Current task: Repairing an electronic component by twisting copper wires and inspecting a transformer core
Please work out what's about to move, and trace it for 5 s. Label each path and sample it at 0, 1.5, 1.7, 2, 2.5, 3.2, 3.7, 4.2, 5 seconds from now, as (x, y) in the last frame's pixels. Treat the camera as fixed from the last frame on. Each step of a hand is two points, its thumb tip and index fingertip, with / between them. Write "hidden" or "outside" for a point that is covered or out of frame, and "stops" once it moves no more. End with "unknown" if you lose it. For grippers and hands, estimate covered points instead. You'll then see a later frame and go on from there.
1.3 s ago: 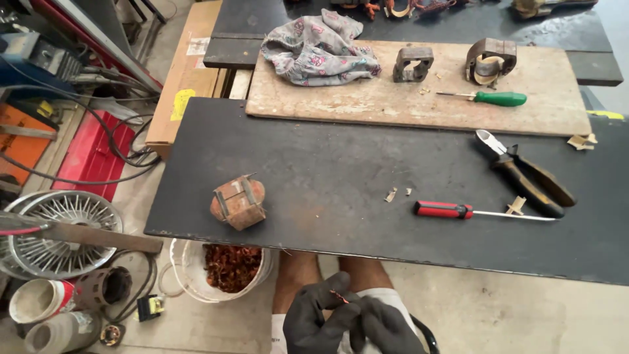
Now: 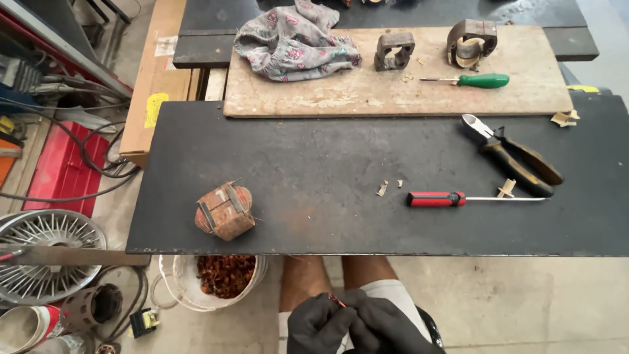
twisted copper wire bundle: (338, 302) (344, 299) (340, 298) (341, 302) (342, 303) (343, 303) (340, 306) (342, 311) (342, 316)
left hand: (349, 317)/(357, 300) (346, 313)/(348, 309) (343, 313)/(349, 299) (347, 312)/(352, 298) (346, 317)/(352, 311) (346, 316)/(345, 321) (352, 323)/(350, 323) (359, 326)/(356, 313) (352, 328)/(354, 309)
right hand: (368, 309)/(362, 324) (358, 318)/(358, 332) (368, 319)/(373, 338) (373, 305)/(375, 340) (369, 312)/(377, 342) (360, 321)/(338, 311) (363, 319)/(335, 310) (362, 319)/(358, 333) (371, 322)/(368, 345)

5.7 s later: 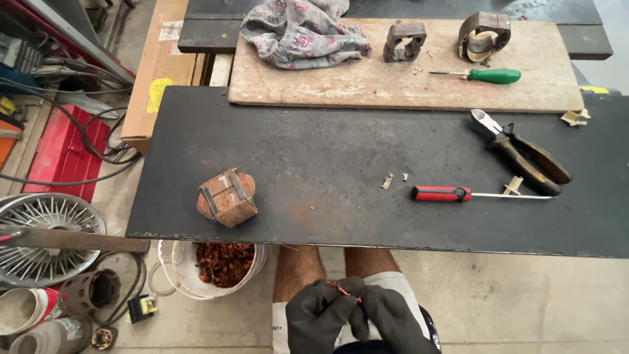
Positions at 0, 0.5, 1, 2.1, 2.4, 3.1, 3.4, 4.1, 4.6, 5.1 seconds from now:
twisted copper wire bundle: (344, 291) (349, 274) (339, 261) (334, 246) (331, 243) (324, 236) (321, 239) (317, 234) (315, 234) (311, 236)
left hand: (348, 308)/(347, 312) (357, 291)/(360, 277) (350, 277)/(355, 261) (337, 257)/(341, 245) (334, 252)/(338, 241) (331, 245)/(332, 242) (329, 242)/(328, 251) (324, 238)/(324, 251) (322, 237)/(327, 238) (316, 242)/(318, 241)
right hand: (368, 294)/(359, 321) (363, 294)/(360, 318) (365, 277)/(372, 313) (354, 267)/(346, 278) (346, 274)/(342, 257) (348, 253)/(346, 283) (348, 251)/(357, 283) (338, 255)/(334, 270) (335, 254)/(333, 276) (339, 269)/(350, 277)

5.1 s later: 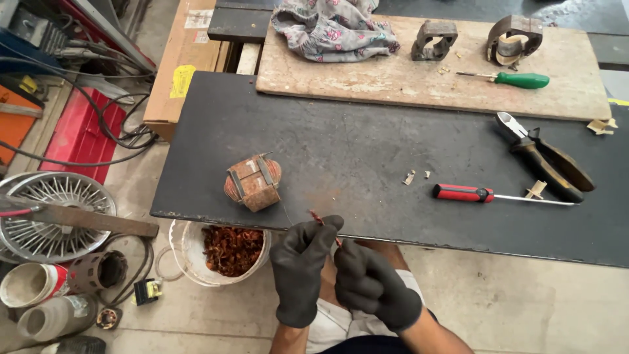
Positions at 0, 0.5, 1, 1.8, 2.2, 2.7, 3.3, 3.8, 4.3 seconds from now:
twisted copper wire bundle: (325, 227) (323, 227) (318, 227) (318, 212) (338, 207) (381, 218) (366, 223) (348, 218) (341, 219)
left hand: (330, 233)/(332, 232) (326, 231)/(329, 222) (322, 227)/(326, 221) (324, 215)/(326, 214) (345, 214)/(343, 208) (389, 221)/(383, 222) (371, 225)/(369, 226) (352, 220)/(353, 213) (345, 216)/(347, 211)
right hand: (352, 261)/(363, 269) (341, 253)/(333, 244) (336, 255)/(331, 246) (338, 238)/(332, 230) (360, 237)/(349, 230) (398, 243)/(388, 240) (376, 246)/(397, 263) (367, 239)/(366, 268) (350, 247)/(343, 252)

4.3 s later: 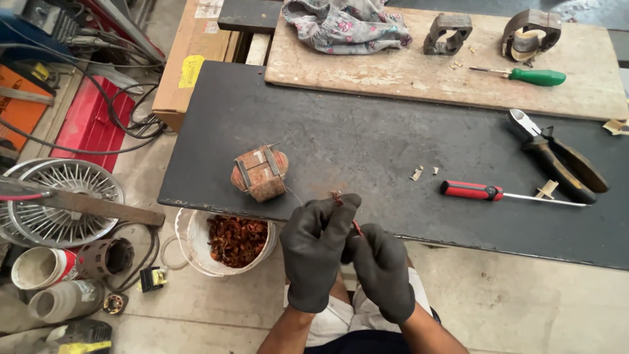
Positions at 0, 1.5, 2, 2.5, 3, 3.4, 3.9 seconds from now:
twisted copper wire bundle: (347, 213) (326, 200) (321, 197) (315, 187) (318, 191) (344, 184) (408, 176)
rusty transformer core with copper windings: (259, 172) (259, 172) (259, 172) (259, 172) (259, 172) (259, 172) (316, 191)
left hand: (352, 211)/(353, 206) (330, 199)/(334, 194) (324, 194)/(327, 191) (317, 179)/(323, 182) (332, 203)/(331, 190) (274, 230)/(256, 185) (339, 234)/(306, 172)
right hand: (355, 242)/(348, 247) (352, 215)/(344, 251) (332, 230)/(333, 221) (341, 206)/(328, 220) (333, 214)/(341, 166) (348, 192)/(337, 176) (414, 180)/(406, 172)

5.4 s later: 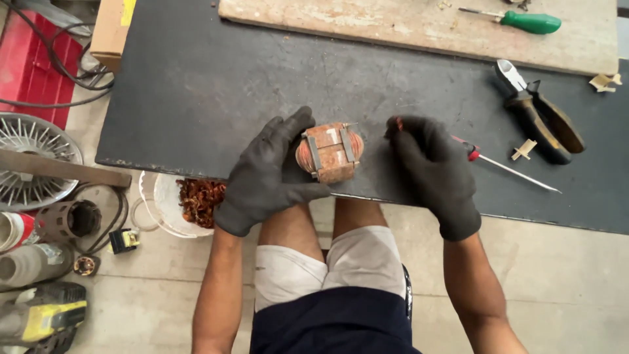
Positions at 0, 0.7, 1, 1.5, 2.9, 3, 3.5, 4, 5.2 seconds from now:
twisted copper wire bundle: (399, 128) (429, 168) stops
rusty transformer core with copper windings: (329, 152) (332, 159) (337, 164) (337, 163) (338, 161) (336, 159) (333, 167) (331, 158) (333, 164)
red-handled screwdriver: (473, 152) (470, 149) (475, 154) (482, 120) (447, 70) stops
left hand: (328, 203)/(305, 116) (310, 174)/(299, 126) (319, 176)/(308, 128) (319, 176)/(306, 127) (308, 167)/(305, 118) (306, 168)/(304, 118) (305, 173)/(304, 122) (317, 162)/(310, 122) (313, 166)/(309, 124)
right hand: (391, 136)/(397, 121) (459, 167)/(478, 141) (493, 184)/(490, 162) (490, 146)/(491, 121) (409, 116)/(403, 115) (449, 83)/(439, 82) (409, 147)/(392, 108) (353, 164)/(347, 107) (398, 142)/(361, 123)

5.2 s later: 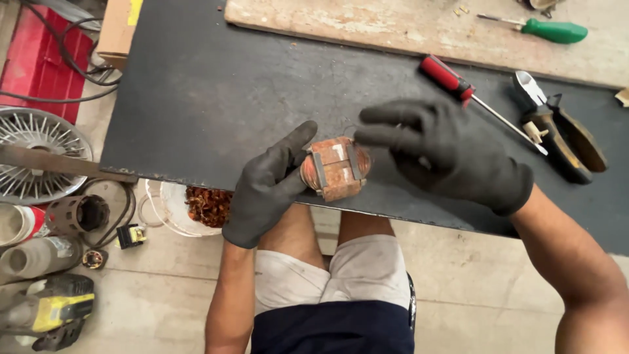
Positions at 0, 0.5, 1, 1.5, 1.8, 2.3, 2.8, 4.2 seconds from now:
left hand: (312, 175)/(308, 130) (300, 173)/(303, 131) (308, 183)/(306, 133) (308, 170)/(307, 131) (303, 169)/(304, 130) (290, 161)/(301, 134) (296, 169)/(303, 138) (303, 172)/(311, 139)
right hand: (401, 149)/(362, 131) (407, 189)/(377, 178) (375, 167)/(364, 144) (437, 77)/(430, 54) (388, 149)/(367, 133) (398, 174)/(371, 165) (386, 141)/(368, 129) (373, 173)/(380, 167)

